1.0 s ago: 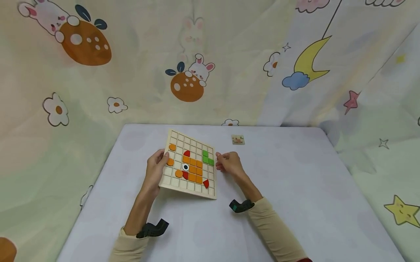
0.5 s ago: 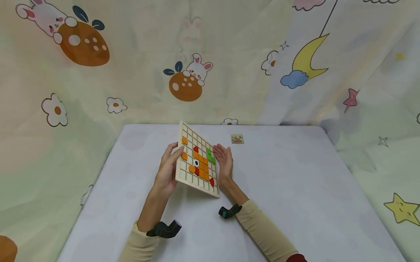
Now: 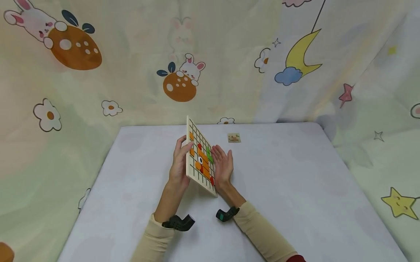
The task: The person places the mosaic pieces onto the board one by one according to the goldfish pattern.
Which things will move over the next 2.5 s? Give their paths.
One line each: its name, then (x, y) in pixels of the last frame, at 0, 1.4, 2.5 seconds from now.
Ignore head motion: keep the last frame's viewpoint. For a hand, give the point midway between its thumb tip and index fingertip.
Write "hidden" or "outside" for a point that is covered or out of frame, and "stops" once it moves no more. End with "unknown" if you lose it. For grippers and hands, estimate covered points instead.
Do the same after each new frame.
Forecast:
wooden grid board: (200, 157) (212, 155) hidden
bunch of colorful mosaic pieces: (204, 161) (219, 163) hidden
left hand: (192, 138) (212, 135) unknown

